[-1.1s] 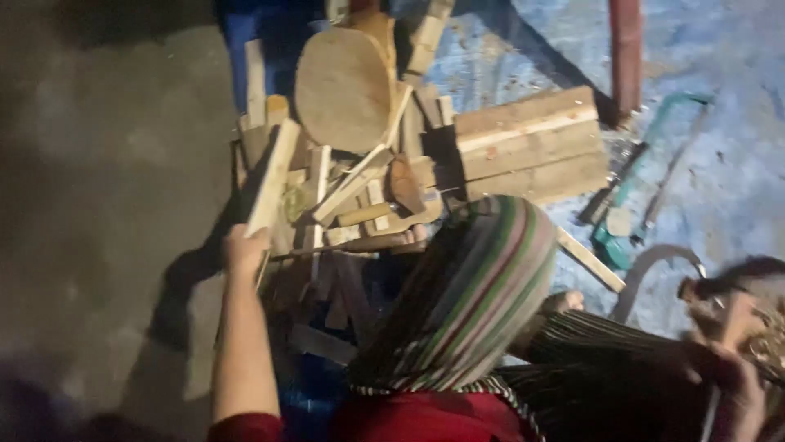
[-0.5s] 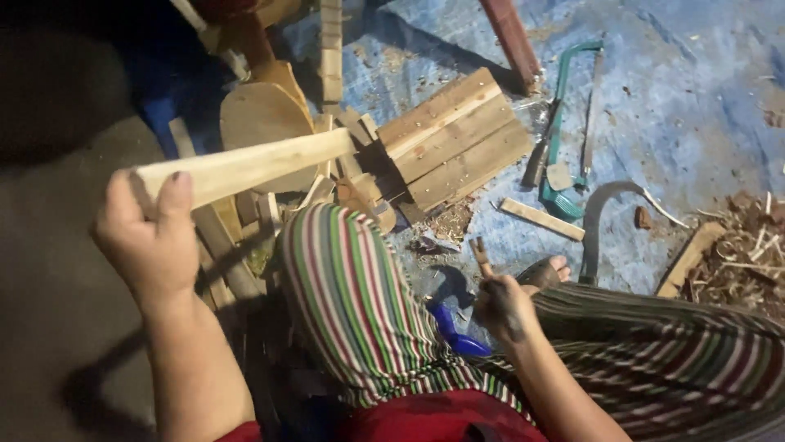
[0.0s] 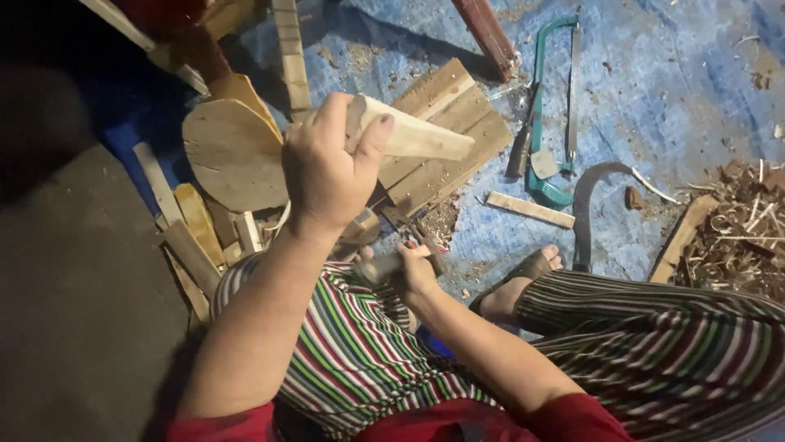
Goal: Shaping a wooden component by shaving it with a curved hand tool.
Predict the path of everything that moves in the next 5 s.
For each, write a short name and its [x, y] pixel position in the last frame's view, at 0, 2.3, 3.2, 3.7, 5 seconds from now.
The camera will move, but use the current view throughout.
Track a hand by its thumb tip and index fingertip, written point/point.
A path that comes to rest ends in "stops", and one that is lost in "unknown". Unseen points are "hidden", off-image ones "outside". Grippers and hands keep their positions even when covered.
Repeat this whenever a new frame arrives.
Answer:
pale tapered wooden stick: [411, 133] [383, 159] [375, 159] [372, 164] [366, 159]
long-handled curved blade: [583, 258] hidden [437, 230] [431, 240] [447, 223]
claw hammer with orange and black handle: [395, 262] [361, 237] stops
left hand: [385, 112]/[357, 112] [364, 180]/[349, 172] [347, 187]/[335, 183] [340, 188]/[330, 180] [339, 182]/[328, 173]

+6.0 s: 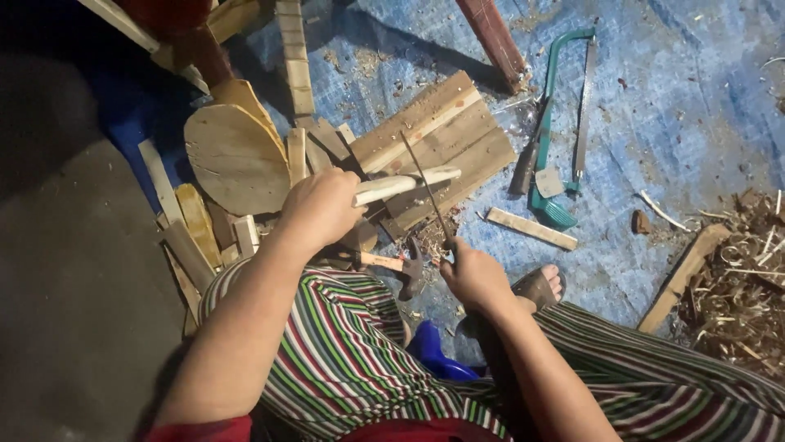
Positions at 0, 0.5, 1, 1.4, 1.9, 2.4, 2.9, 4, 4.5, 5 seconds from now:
pale tapered wooden stick: [400, 185] [399, 185] [400, 185] [394, 171] [393, 181] [398, 180] [403, 185] [403, 171] [389, 166] [390, 177]
long-handled curved blade: [456, 253] [463, 248] [463, 248] [466, 250] [446, 256] [444, 263] [445, 260] [485, 241] [512, 236] [514, 245]
left hand: [354, 204]/[349, 196] [352, 207]/[346, 194] [374, 205]/[349, 192] [356, 186]/[345, 172] [361, 213]/[365, 165] [370, 205]/[361, 176] [374, 208]/[366, 192] [371, 188]/[367, 170] [344, 183]/[344, 165] [345, 197]/[352, 175]
right hand: [443, 267]/[449, 251] [452, 261]/[456, 248] [453, 259]/[455, 247] [453, 259]/[455, 242] [439, 273]/[440, 253] [433, 274]/[434, 257] [432, 274]/[433, 256] [468, 250]/[468, 236] [489, 245]/[493, 232] [499, 242]/[494, 226]

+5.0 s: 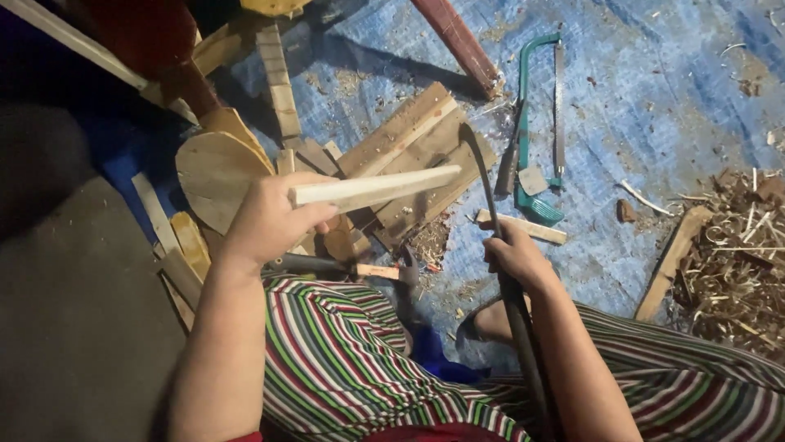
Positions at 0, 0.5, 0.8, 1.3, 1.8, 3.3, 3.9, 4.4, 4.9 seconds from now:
pale tapered wooden stick: [373, 188] [380, 210] [384, 217] [385, 208] [385, 213] [389, 217] [376, 206] [383, 202] [377, 207]
long-handled curved blade: [502, 246] [480, 259] [482, 261] [483, 262] [480, 262] [480, 265] [494, 262] [416, 286] [413, 286]
left hand: [330, 210]/[336, 188] [334, 226]/[343, 200] [346, 228]/[356, 207] [348, 223]/[357, 201] [356, 228]/[363, 205] [362, 234]/[370, 212] [341, 218]/[345, 196] [344, 227]/[341, 213] [336, 231]/[326, 221]
right hand: [486, 244]/[480, 229] [480, 226]/[473, 197] [480, 225]/[466, 202] [480, 228]/[469, 203] [477, 228]/[463, 205] [473, 230]/[461, 207] [487, 224]/[476, 205] [416, 283]/[406, 258] [407, 276]/[395, 265]

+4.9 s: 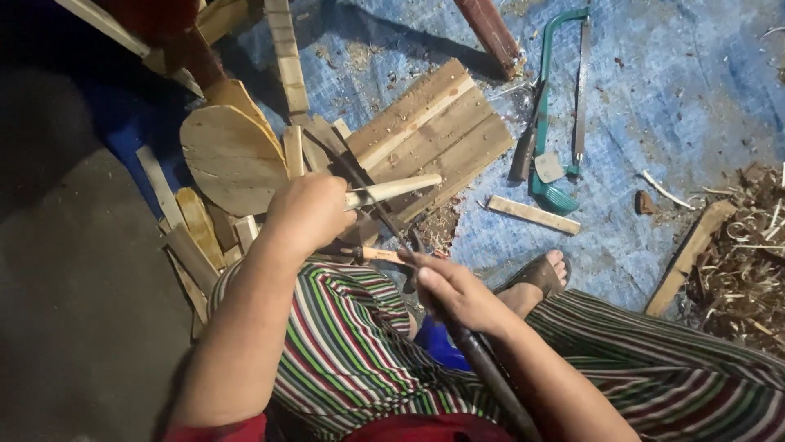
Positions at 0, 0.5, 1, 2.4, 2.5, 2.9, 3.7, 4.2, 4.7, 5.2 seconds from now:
pale tapered wooden stick: [390, 190] [388, 191] [387, 187] [387, 198] [385, 196] [388, 193] [392, 189] [393, 190] [369, 161] [368, 156]
long-handled curved blade: [423, 273] [419, 270] [416, 263] [452, 254] [444, 252] [464, 245] [492, 246] [488, 238] [498, 251] [498, 251]
left hand: [347, 214]/[337, 204] [343, 217]/[333, 204] [344, 219]/[333, 206] [367, 224]/[341, 208] [365, 220]/[342, 206] [351, 216]/[340, 187] [345, 218]/[339, 182] [348, 215]/[341, 181] [341, 197]/[324, 170] [339, 186]/[320, 162]
right hand: [418, 263]/[406, 251] [415, 264]/[401, 253] [414, 266]/[399, 253] [437, 240]/[436, 223] [430, 245]/[428, 222] [453, 237]/[453, 216] [470, 216]/[490, 176] [469, 190]/[472, 189] [425, 199]/[420, 193] [447, 197]/[446, 187]

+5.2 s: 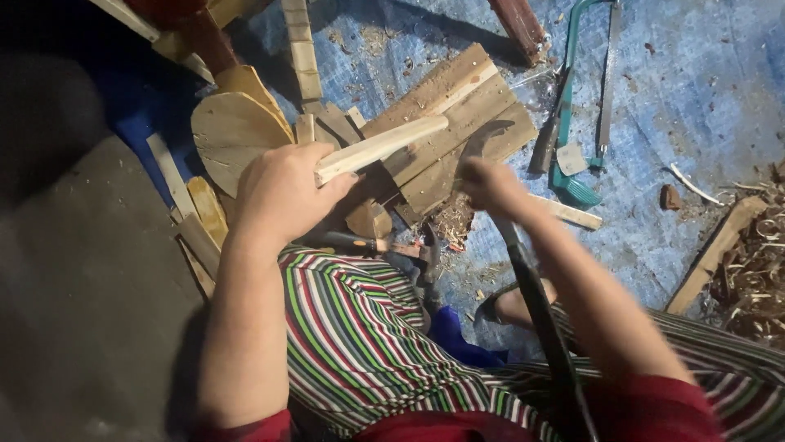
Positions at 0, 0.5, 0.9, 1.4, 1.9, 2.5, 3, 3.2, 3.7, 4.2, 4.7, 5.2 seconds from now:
pale tapered wooden stick: [380, 147] [397, 123] [363, 117] [370, 116] [377, 132] [402, 164] [396, 175] [397, 176] [396, 180] [398, 179] [398, 177] [390, 185]
long-handled curved blade: [513, 246] [513, 246] [513, 246] [513, 246] [513, 246] [497, 235] [453, 251] [438, 253] [451, 247] [458, 244] [462, 236] [471, 242]
left hand: [349, 178]/[330, 154] [350, 171]/[329, 142] [348, 164]/[317, 138] [355, 164]/[322, 135] [352, 173]/[324, 152] [374, 178]/[357, 170] [364, 203]/[357, 207] [366, 209]/[353, 217] [367, 211]/[353, 212] [365, 212]/[353, 209] [370, 203]/[358, 201] [360, 203]/[357, 187]
right hand: [459, 190]/[458, 180] [609, 200]/[612, 205] [428, 153]/[434, 141] [413, 150]/[410, 147] [560, 187]/[560, 180] [469, 211]/[494, 182] [427, 227]/[414, 228] [409, 234]/[402, 227] [419, 225]/[411, 223] [423, 221]/[419, 216] [427, 218]/[422, 212] [441, 223]/[437, 214]

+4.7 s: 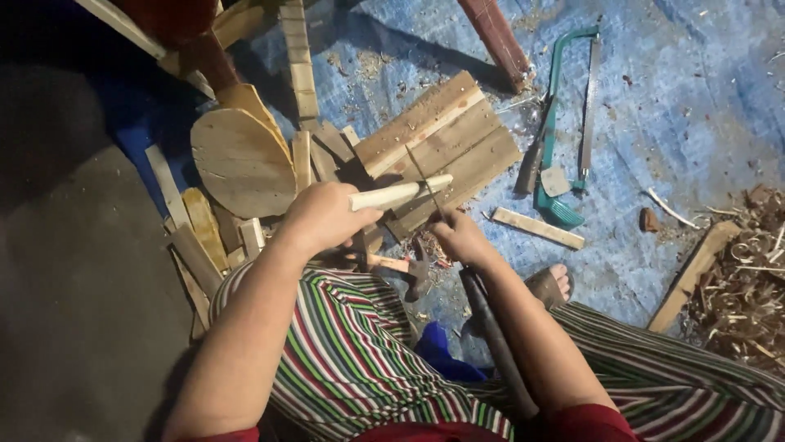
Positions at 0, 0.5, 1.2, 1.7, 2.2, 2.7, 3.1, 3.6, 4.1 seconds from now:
long-handled curved blade: [460, 252] [480, 262] [483, 287] [560, 314] [488, 301] [462, 296] [429, 255] [421, 241] [415, 257]
left hand: [371, 219]/[359, 217] [362, 219]/[359, 203] [355, 223]/[363, 195] [362, 226]/[370, 198] [365, 222]/[370, 192] [358, 218]/[348, 189] [350, 221]/[341, 199] [351, 225]/[338, 206] [359, 227]/[341, 209]
right hand: [426, 234]/[421, 228] [440, 239]/[436, 230] [439, 226]/[462, 194] [519, 213]/[526, 188] [777, 255]/[757, 267] [437, 227]/[436, 266] [410, 216]/[412, 247] [427, 214]/[431, 244] [401, 224]/[410, 258]

